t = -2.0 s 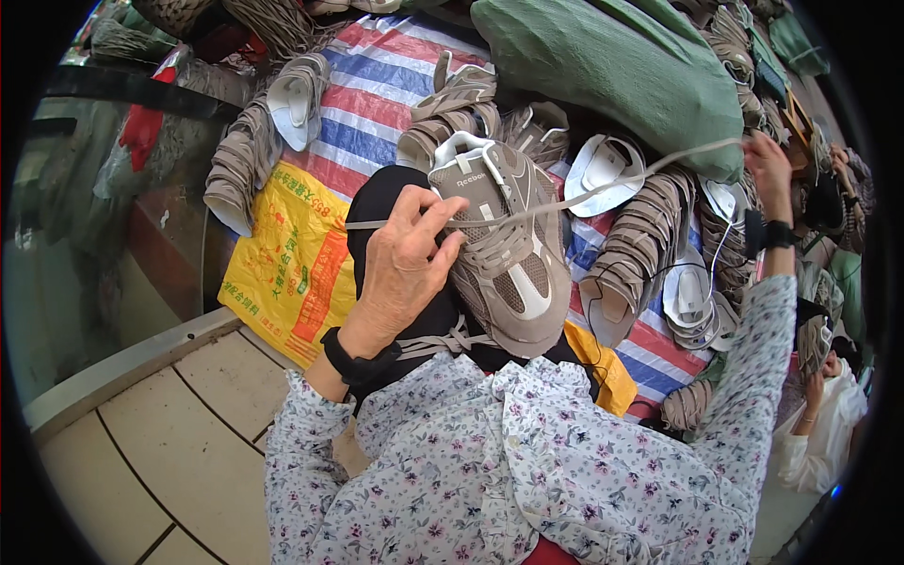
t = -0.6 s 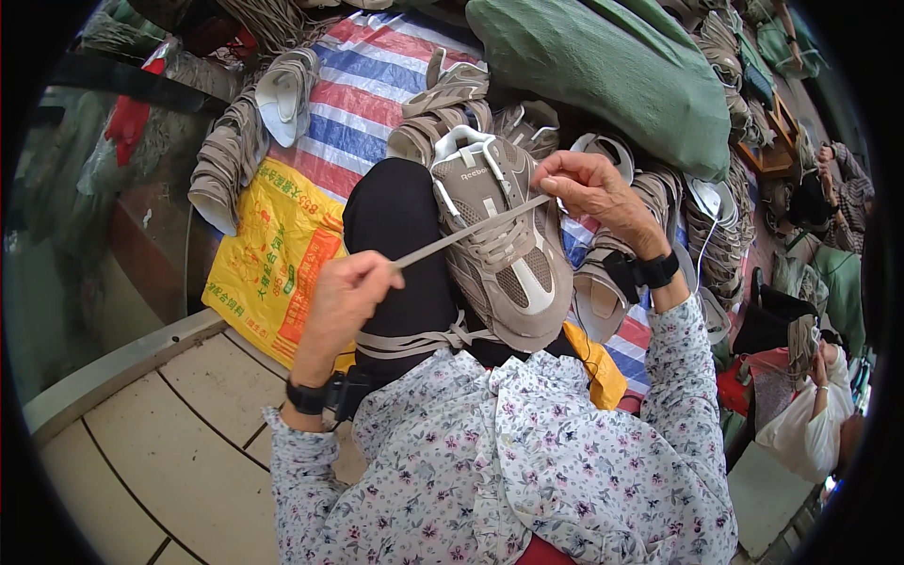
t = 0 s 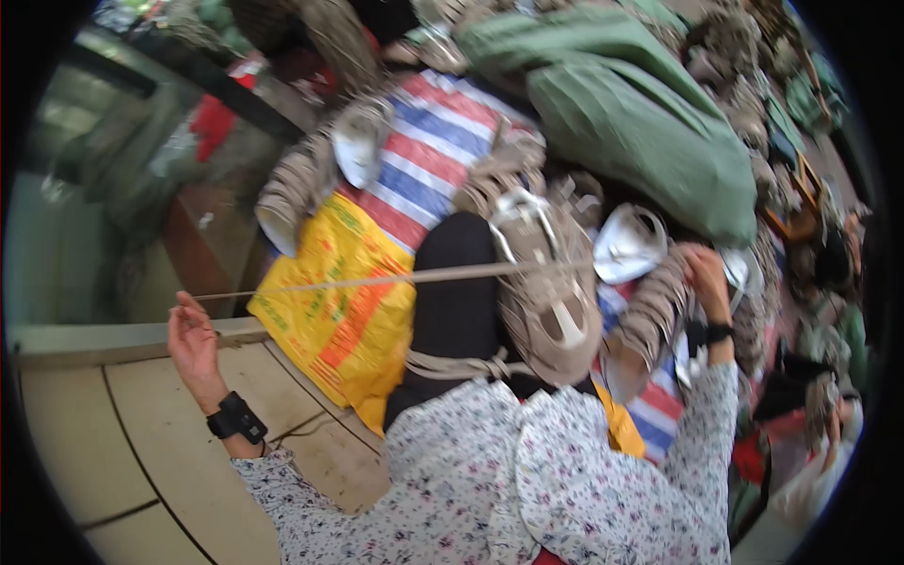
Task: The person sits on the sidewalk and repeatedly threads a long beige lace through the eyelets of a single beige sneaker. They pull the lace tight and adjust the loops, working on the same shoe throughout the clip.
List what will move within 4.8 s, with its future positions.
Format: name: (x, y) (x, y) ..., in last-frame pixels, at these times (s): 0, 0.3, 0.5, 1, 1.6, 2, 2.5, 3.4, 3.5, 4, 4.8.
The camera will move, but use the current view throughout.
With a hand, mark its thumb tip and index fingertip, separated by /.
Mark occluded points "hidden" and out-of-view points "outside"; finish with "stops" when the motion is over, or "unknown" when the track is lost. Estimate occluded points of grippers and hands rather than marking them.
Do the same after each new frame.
beige sneaker: (545, 290) (545, 290) (545, 290) (545, 290) (545, 290) (544, 291) (543, 289) (544, 291) (543, 295) (549, 300) (570, 295)
long beige shoelace: (523, 267) (524, 265) (527, 263) (528, 269) (536, 269) (541, 272) (540, 272) (538, 274) (528, 276) (521, 278) (541, 258)
left hand: (175, 306)/(179, 297) (151, 304)/(152, 296) (135, 310)/(134, 302) (119, 297)/(117, 281) (480, 243)/(485, 250) (499, 272)/(494, 274) (495, 277)/(490, 281) (497, 278)/(490, 284) (498, 279)/(492, 285) (502, 280)/(494, 287) (536, 258)/(530, 260)
right hand: (689, 256)/(684, 254) (737, 280)/(733, 267) (756, 297)/(754, 285) (759, 336)/(758, 326) (627, 251)/(620, 261) (588, 251)/(583, 253) (580, 256)/(576, 251) (561, 248)/(559, 241) (542, 257)/(538, 251) (529, 268)/(521, 263) (552, 265)/(544, 253)

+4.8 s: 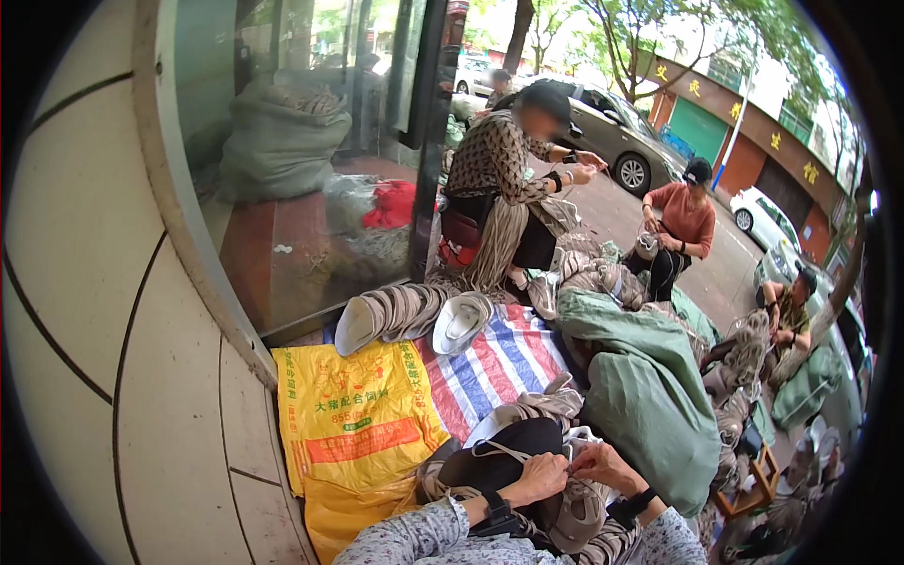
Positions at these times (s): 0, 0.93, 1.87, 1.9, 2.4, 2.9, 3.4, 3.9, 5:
beige sneaker: (579, 501) (577, 494) (567, 497) (567, 497) (559, 499) (564, 498) (559, 500) (552, 501) (567, 497)
long beige shoelace: (568, 473) (580, 478) (579, 478) (579, 478) (573, 477) (561, 486) (587, 477) (578, 479) (574, 473)
left hand: (564, 472)/(557, 473) (561, 481)/(560, 480) (564, 480)/(562, 477) (563, 478)/(561, 476) (559, 480)/(547, 489) (556, 477)/(563, 476) (576, 482)/(580, 474) (576, 469)/(572, 468) (404, 365)/(402, 366)
right hand: (575, 479)/(573, 470) (685, 449)/(684, 443) (602, 453)/(598, 454) (605, 449)/(601, 449) (651, 427)/(646, 420) (730, 420)/(732, 410) (615, 469)/(610, 468) (588, 477)/(589, 476) (614, 469)/(609, 468)

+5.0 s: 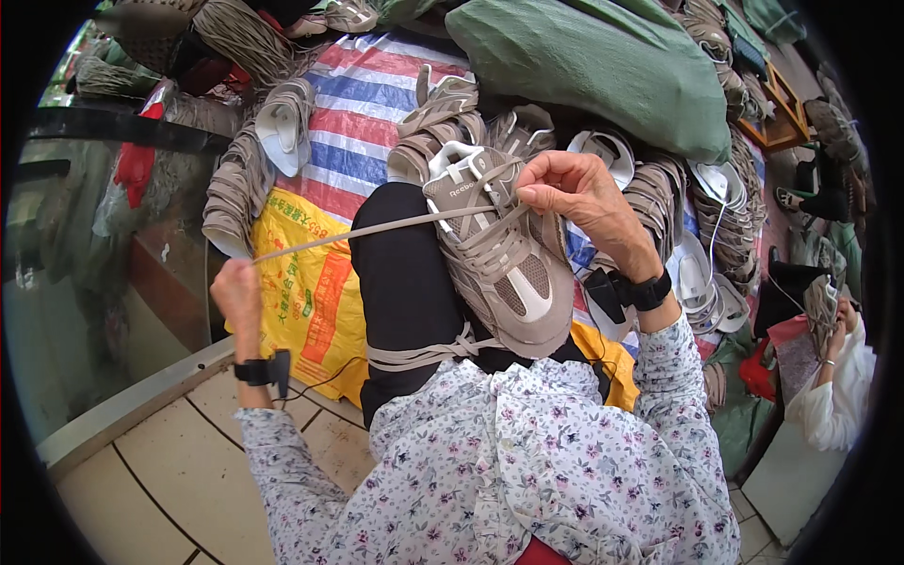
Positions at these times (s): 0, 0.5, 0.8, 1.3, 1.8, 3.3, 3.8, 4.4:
long beige shoelace: (487, 210) (486, 212) (476, 210) (452, 224) (496, 205) (474, 233) stops
left hand: (243, 268)/(247, 266) (178, 351)/(179, 354) (119, 346)/(118, 346) (46, 350)/(43, 344) (419, 190)/(418, 181) (236, 284)/(240, 270) (254, 288)/(259, 275) (274, 290)/(279, 276)
right hand: (523, 196)/(520, 193) (519, 186)/(508, 183) (500, 209)/(492, 198) (464, 227)/(450, 217) (762, 166)/(744, 136) (518, 207)/(516, 202) (507, 202)/(512, 205) (504, 203)/(489, 198)

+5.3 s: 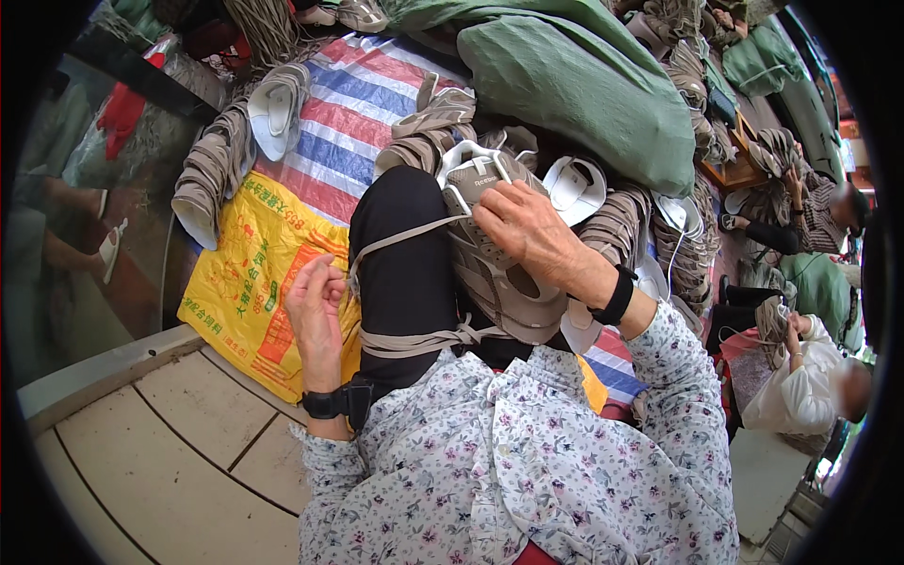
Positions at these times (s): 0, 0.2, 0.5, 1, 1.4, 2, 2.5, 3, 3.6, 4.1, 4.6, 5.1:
long beige shoelace: (466, 218) (463, 218) (504, 225) (509, 219) (502, 223) (491, 224) (487, 226) (529, 248) (531, 241) (516, 232) (505, 225) (501, 222)
left hand: (318, 262)/(325, 254) (362, 247)/(377, 248) (495, 244)/(499, 269) (359, 311)/(376, 309) (190, 258)/(188, 235) (56, 292)/(52, 272) unknown
right hand: (497, 230)/(488, 219) (489, 257)/(485, 238) (457, 406)/(450, 391) (468, 357)/(469, 347) (462, 468)/(472, 454) (458, 545)/(459, 530) outside/(468, 547) (466, 564)/(472, 547) (475, 561)/(480, 544) (464, 457)/(467, 449) (541, 235)/(534, 226) (521, 214)/(520, 205)

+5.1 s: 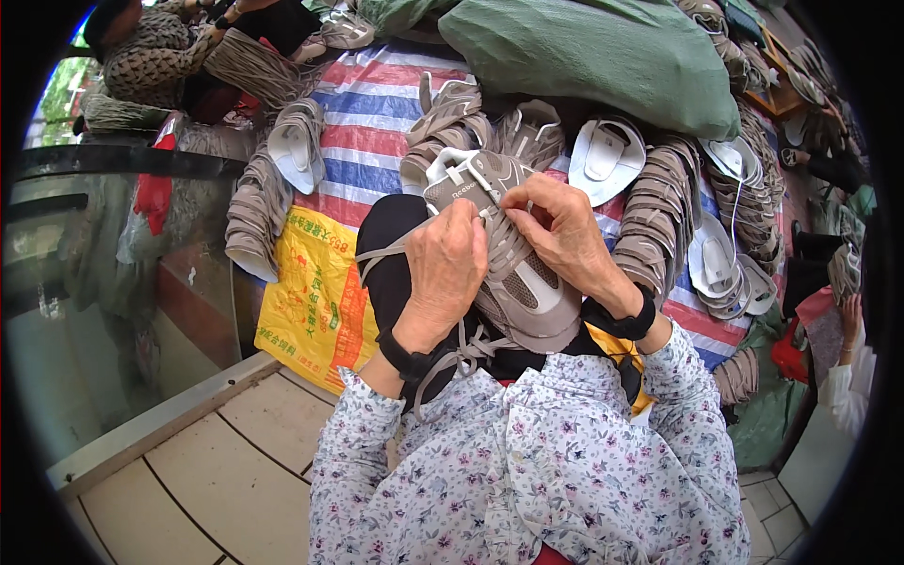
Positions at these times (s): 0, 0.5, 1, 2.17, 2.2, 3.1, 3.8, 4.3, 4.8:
beige sneaker: (508, 251) (515, 248) (519, 242) (540, 225) (541, 224) (526, 233) (516, 243) stops
long beige shoelace: (493, 226) (478, 213) (486, 216) (500, 207) (501, 206) (483, 222) (493, 213) stops
left hand: (474, 218)/(470, 216) (484, 217)/(472, 219) (487, 216)/(475, 215) (498, 206)/(489, 205) (499, 205)/(490, 204) (465, 227)/(462, 231) (473, 241)/(467, 224) (447, 225)/(442, 217) (232, 266)/(231, 256)
right hand: (513, 212)/(510, 203) (507, 219)/(485, 209) (511, 217)/(486, 207) (518, 197)/(509, 194) (519, 197)/(509, 194) (515, 197)/(511, 190) (529, 192)/(516, 181) (533, 182)/(533, 170) (664, 107)/(665, 111)

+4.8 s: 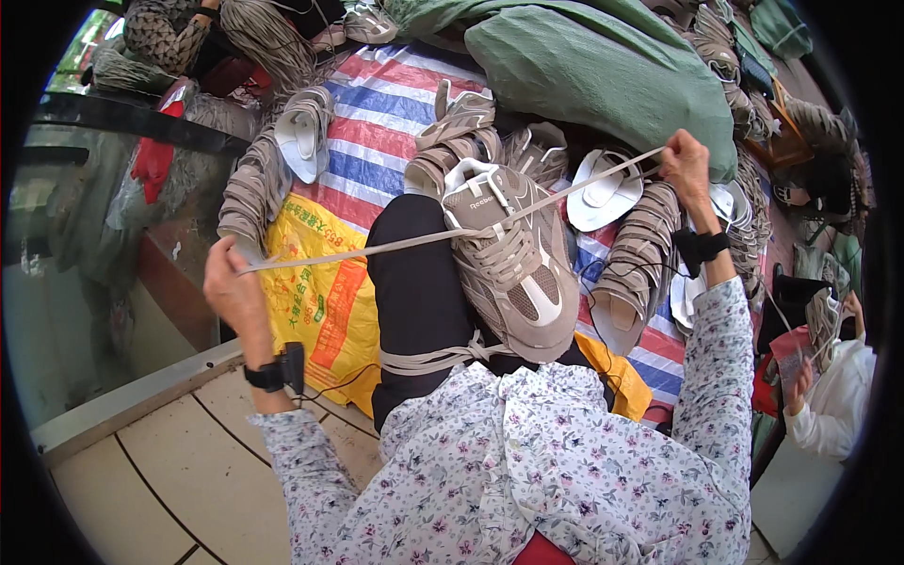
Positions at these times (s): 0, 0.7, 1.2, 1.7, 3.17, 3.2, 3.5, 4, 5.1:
left hand: (230, 251)/(230, 240) (455, 256)/(457, 237) (476, 256)/(475, 238) (482, 257)/(476, 246) (454, 246)/(451, 244) (453, 245)/(450, 244) (426, 249)/(425, 247) (427, 247)/(424, 249) (426, 255)/(425, 255)
right hand: (669, 147)/(670, 152) (558, 208)/(551, 200) (541, 234)/(534, 226) (538, 237)/(534, 228) (502, 237)/(503, 232) (501, 236)/(502, 232) (504, 229)/(502, 225) (518, 225)/(508, 214) (559, 203)/(561, 207)

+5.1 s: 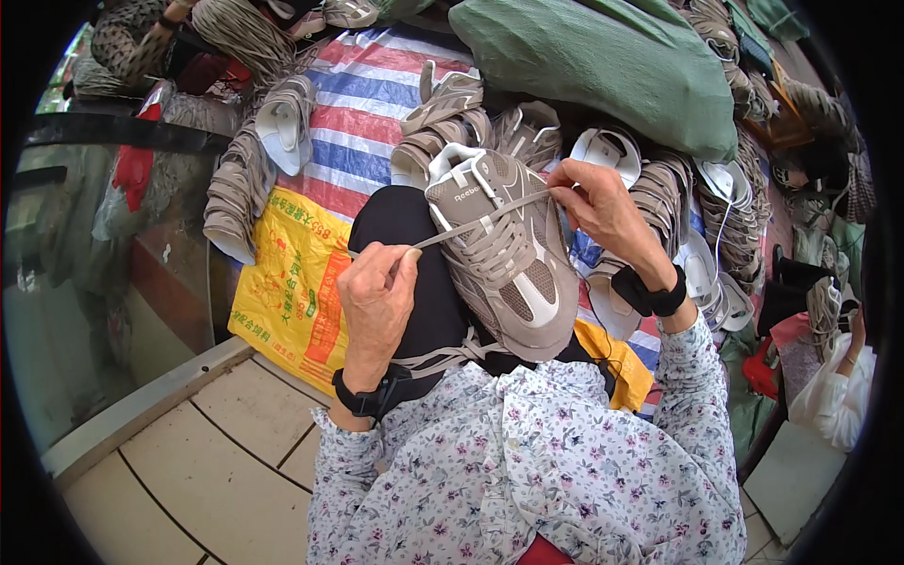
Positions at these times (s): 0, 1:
left hand: (413, 251)/(411, 250) (147, 342)/(156, 324)
right hand: (554, 189)/(556, 194) (684, 149)/(673, 136)

